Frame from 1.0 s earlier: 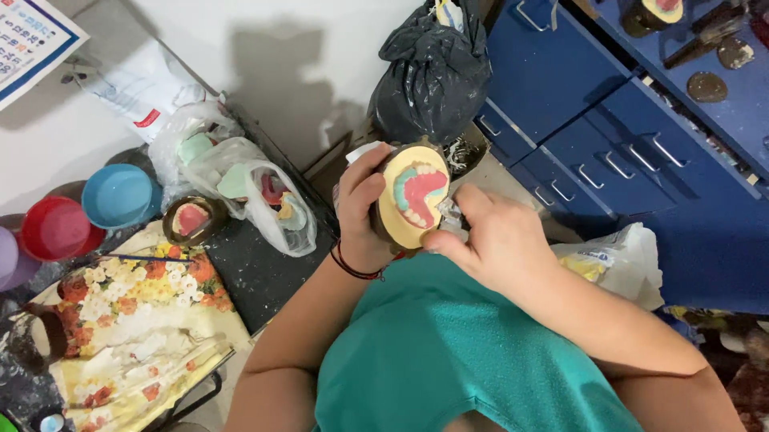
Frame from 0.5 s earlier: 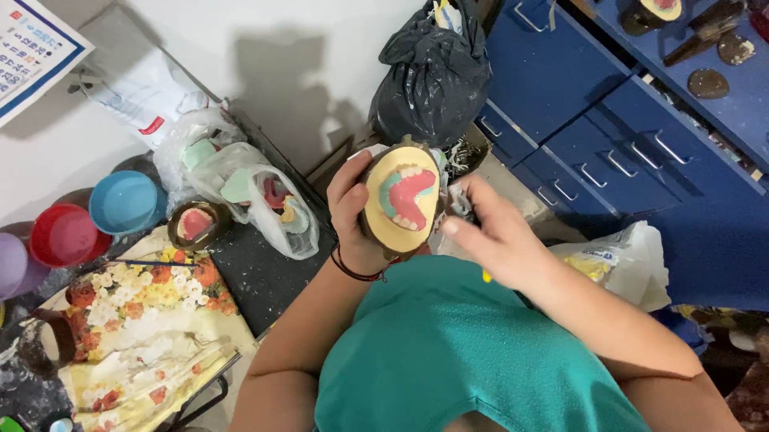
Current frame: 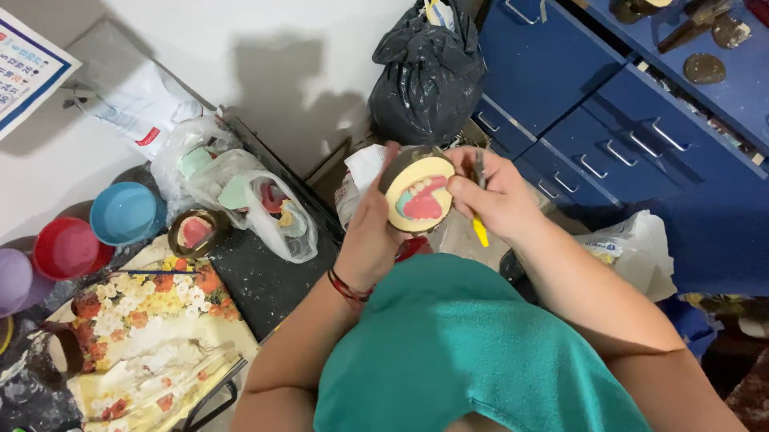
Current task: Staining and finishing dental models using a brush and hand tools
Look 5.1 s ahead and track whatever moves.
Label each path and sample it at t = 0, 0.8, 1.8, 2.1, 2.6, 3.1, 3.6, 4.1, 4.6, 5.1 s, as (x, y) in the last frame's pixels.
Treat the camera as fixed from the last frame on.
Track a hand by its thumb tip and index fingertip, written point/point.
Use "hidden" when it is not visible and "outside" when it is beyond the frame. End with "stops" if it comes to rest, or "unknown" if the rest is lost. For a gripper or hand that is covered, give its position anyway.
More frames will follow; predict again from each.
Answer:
brass flask with denture model: (418, 191) (391, 206) (390, 213) (396, 220) (405, 222) (392, 229) (347, 227) (319, 233) (371, 231) (392, 211)
yellow-handled knife: (479, 204) (431, 217) (448, 197) (462, 183) (472, 180) (458, 210) (434, 219) (435, 225) (430, 227) (440, 201)
left hand: (369, 182)/(390, 153) (357, 203)/(396, 186) (347, 204)/(388, 194) (349, 195)/(406, 209) (379, 209)/(412, 179) (374, 238)/(391, 179) (320, 232)/(346, 181) (312, 259)/(308, 199) (387, 275)/(345, 200) (401, 262)/(373, 174)
right hand: (448, 184)/(445, 175) (439, 218)/(439, 231) (454, 198)/(451, 206) (444, 185)/(445, 176) (451, 179)/(455, 177) (454, 218)/(449, 207) (420, 235)/(435, 212) (425, 212)/(415, 216) (410, 279)/(457, 224) (425, 244)/(471, 197)

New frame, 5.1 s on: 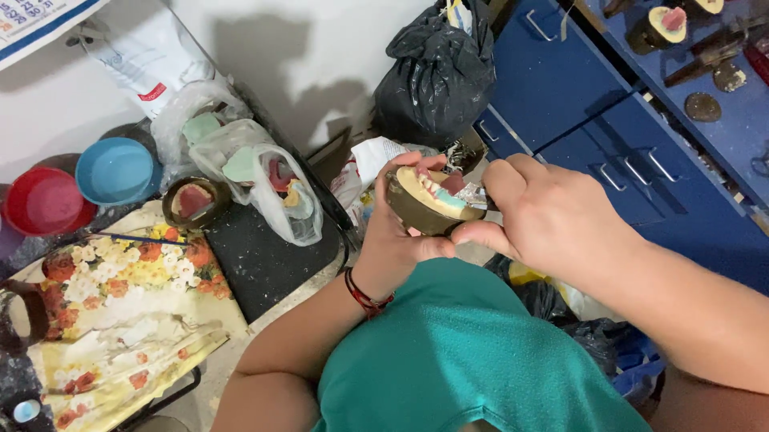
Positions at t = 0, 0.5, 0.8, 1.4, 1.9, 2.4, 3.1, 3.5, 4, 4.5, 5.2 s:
brass flask with denture model: (434, 200) (421, 194) (418, 195) (420, 190) (427, 198) (428, 205) (448, 222) (428, 219) (407, 215) stops
yellow-handled knife: (476, 197) (466, 190) (459, 190) (463, 188) (464, 199) (464, 204) (485, 254) (482, 193) (469, 206) (452, 218) (451, 220)
left hand: (443, 253)/(415, 161) (435, 246)/(406, 156) (439, 241)/(406, 160) (450, 239)/(411, 152) (459, 239)/(425, 161) (462, 249)/(428, 168) (451, 282)/(435, 207) (411, 191)/(446, 181) (363, 222)/(419, 179) (357, 241)/(415, 176) (361, 246)/(419, 176)
right hand: (455, 239)/(509, 197) (447, 234)/(496, 186) (442, 222)/(495, 193) (446, 230)/(499, 185) (452, 226)/(502, 203) (451, 232)/(504, 207) (490, 207)/(473, 237) (466, 212)/(456, 181) (475, 208)/(463, 203) (459, 224)/(461, 226) (461, 226)/(463, 228)

